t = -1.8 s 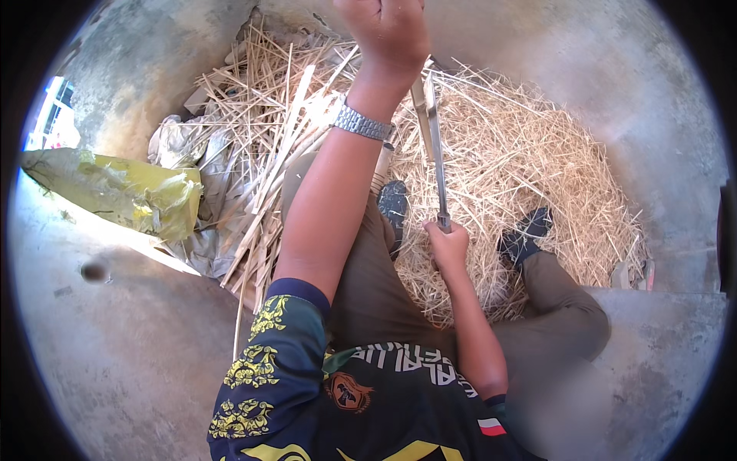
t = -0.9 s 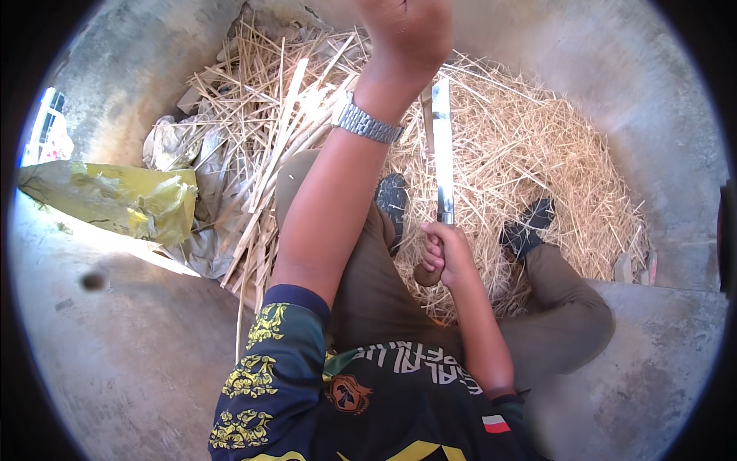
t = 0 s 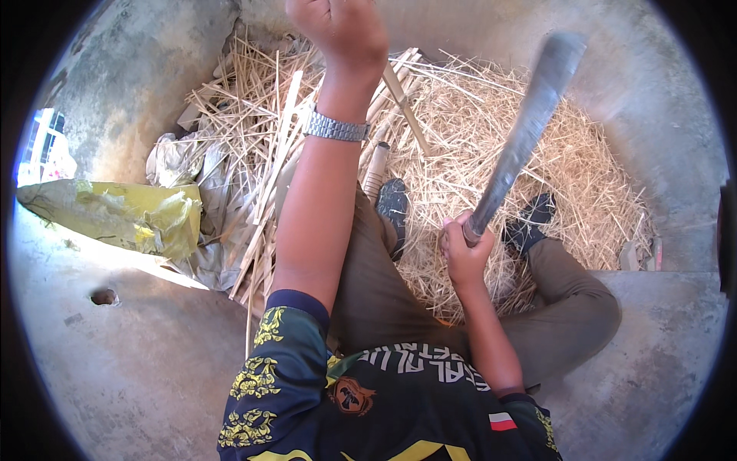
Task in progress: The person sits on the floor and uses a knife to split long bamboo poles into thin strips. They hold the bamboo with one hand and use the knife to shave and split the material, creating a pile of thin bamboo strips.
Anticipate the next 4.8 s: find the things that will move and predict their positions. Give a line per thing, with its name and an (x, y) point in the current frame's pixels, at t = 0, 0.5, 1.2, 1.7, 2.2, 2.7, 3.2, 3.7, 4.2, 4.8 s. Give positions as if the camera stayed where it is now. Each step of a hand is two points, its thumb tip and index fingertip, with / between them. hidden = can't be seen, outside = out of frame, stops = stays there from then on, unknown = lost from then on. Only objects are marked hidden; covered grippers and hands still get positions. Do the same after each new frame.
long steel machete: (515, 156) (512, 150) (460, 166) (444, 170) (428, 171) (431, 172) (434, 174) (430, 174) (434, 173) (426, 163)
long flat bamboo strip: (389, 76) (394, 73) (413, 76) (411, 71) (414, 73) (421, 73) (419, 76) (419, 72) (427, 75) (417, 67)
right hand: (444, 223)/(451, 235) (462, 213)/(469, 223) (440, 225)/(445, 238) (438, 224)/(441, 237) (427, 230)/(431, 243) (423, 233)/(424, 245) (441, 230)/(444, 237) (435, 227)/(435, 232) (428, 229)/(425, 236) (430, 221)/(432, 224)

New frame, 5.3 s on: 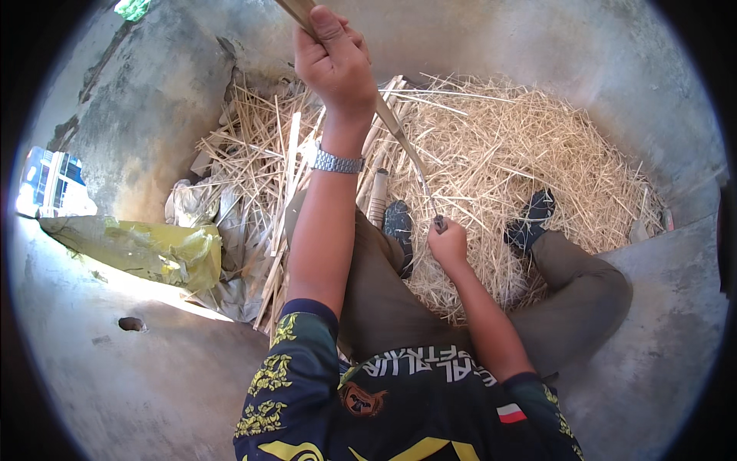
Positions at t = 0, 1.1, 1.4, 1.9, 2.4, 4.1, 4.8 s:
long steel machete: (427, 190) (406, 147) (451, 179) (471, 168) (440, 148) (418, 151) (413, 157)
long flat bamboo strip: (379, 105) (288, 135) (255, 186) (240, 225) (356, 94) (359, 94) (373, 97)
left hand: (322, 11)/(341, 27) (55, 176)/(112, 171) (50, 297)/(94, 281) (63, 351)/(91, 342) (237, 36)/(311, 58) (247, 56)/(317, 62) (266, 52)/(334, 65)
right hand: (432, 232)/(437, 237) (440, 206)/(447, 203) (454, 219)/(456, 221) (458, 214)/(459, 219) (443, 209)/(446, 220) (415, 222)/(418, 229) (418, 220)/(421, 228)

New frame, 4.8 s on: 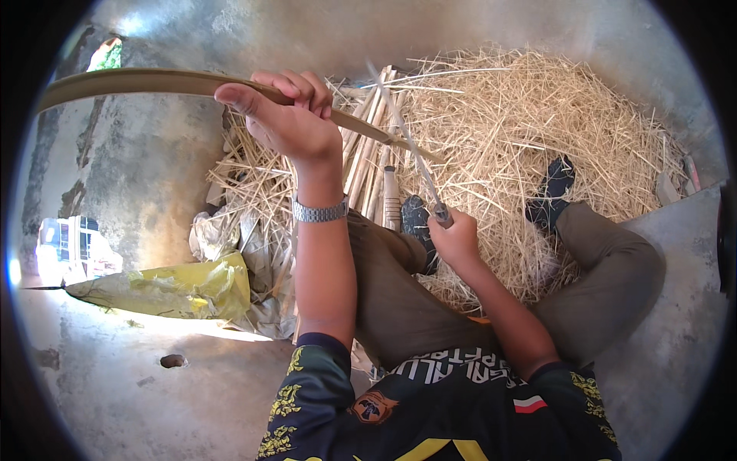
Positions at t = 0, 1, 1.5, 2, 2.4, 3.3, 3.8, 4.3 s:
long steel machete: (415, 156) (418, 161) (419, 164) (421, 164) (445, 184) (464, 199) (440, 185) (436, 179)
left hand: (208, 109)/(287, 93) (219, 102)/(291, 92) (211, 103)/(283, 93) (222, 97)/(294, 89) (231, 89)/(302, 84) (230, 89)/(294, 83) stops
right hand: (432, 221)/(437, 227) (437, 225)/(442, 234) (438, 225)/(442, 231) (436, 222)/(440, 229) (453, 229)/(458, 236) (460, 229)/(467, 236) (449, 223)/(457, 226) (443, 219)/(453, 218)

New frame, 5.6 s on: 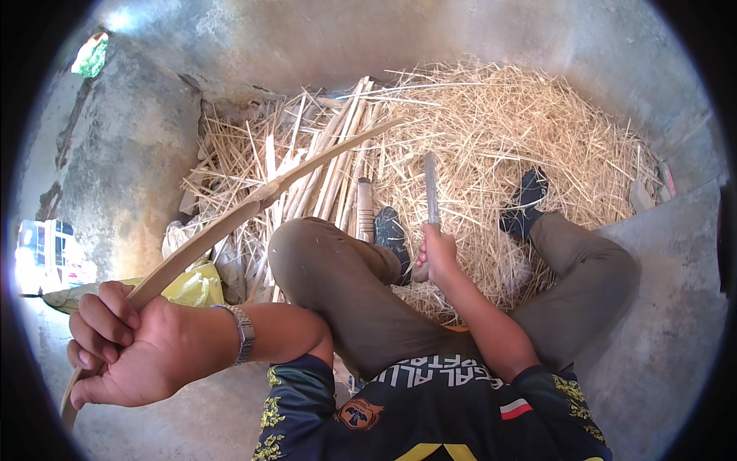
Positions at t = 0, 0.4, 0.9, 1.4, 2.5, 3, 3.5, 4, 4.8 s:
long steel machete: (433, 205) (400, 192) (407, 191) (360, 175) (378, 173) (435, 173) (391, 147) (427, 181) (397, 205)
long flat bamboo strip: (213, 234) (204, 233) (202, 236) (206, 253) (227, 282) (208, 279) (219, 208) (329, 134) (324, 139)
left hand: (77, 406)/(90, 354) (79, 415)/(89, 361) (93, 433)/(96, 382) (98, 445)/(98, 400) outside/(132, 453) unknown
right hand: (424, 227)/(425, 239) (402, 235)/(406, 247) (404, 238)/(407, 250) (404, 231)/(415, 227) (412, 226)/(417, 231) (431, 218)/(435, 224) (411, 220)/(420, 226) (427, 250)/(434, 262) (415, 259)/(421, 266)

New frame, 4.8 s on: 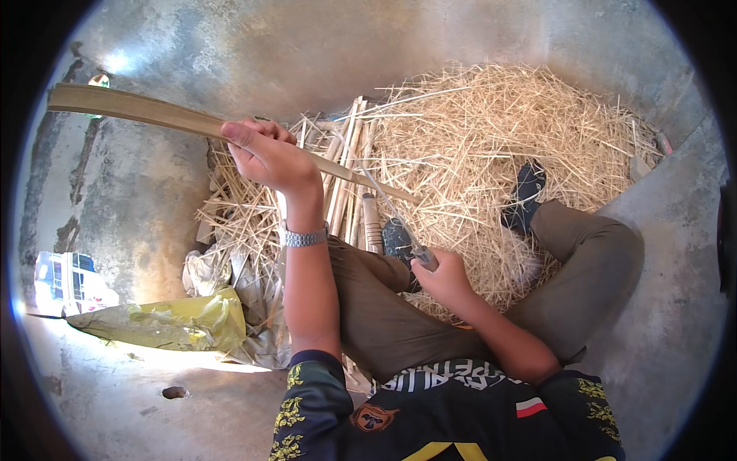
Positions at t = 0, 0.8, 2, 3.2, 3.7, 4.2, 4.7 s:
long steel machete: (394, 213) (415, 218) (410, 198) (408, 189) (411, 218) (394, 202) (398, 203)
long flat bamboo strip: (311, 160) (311, 158) (309, 160) (313, 158) (330, 156) stops
left hand: (220, 130)/(259, 133) (225, 127)/(261, 129) (247, 121)/(274, 120) (247, 125)/(276, 123) (262, 123)/(292, 122) (267, 126)/(297, 123) (278, 129)/(309, 124)

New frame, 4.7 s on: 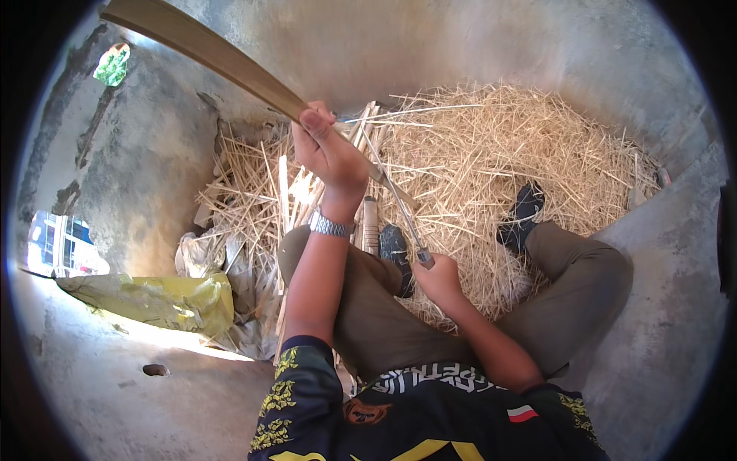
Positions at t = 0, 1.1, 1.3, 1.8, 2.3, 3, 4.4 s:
long steel machete: (401, 207) (404, 213) (415, 200) (416, 215) (446, 201) (411, 217) (444, 185)
long flat bamboo strip: (351, 151) (332, 149) (346, 136) (337, 133) (328, 135) stops
left hand: (303, 119)/(330, 119) (291, 113)/(298, 112) (314, 89)/(314, 104) (311, 85)/(309, 89) (299, 86)/(290, 83) stops

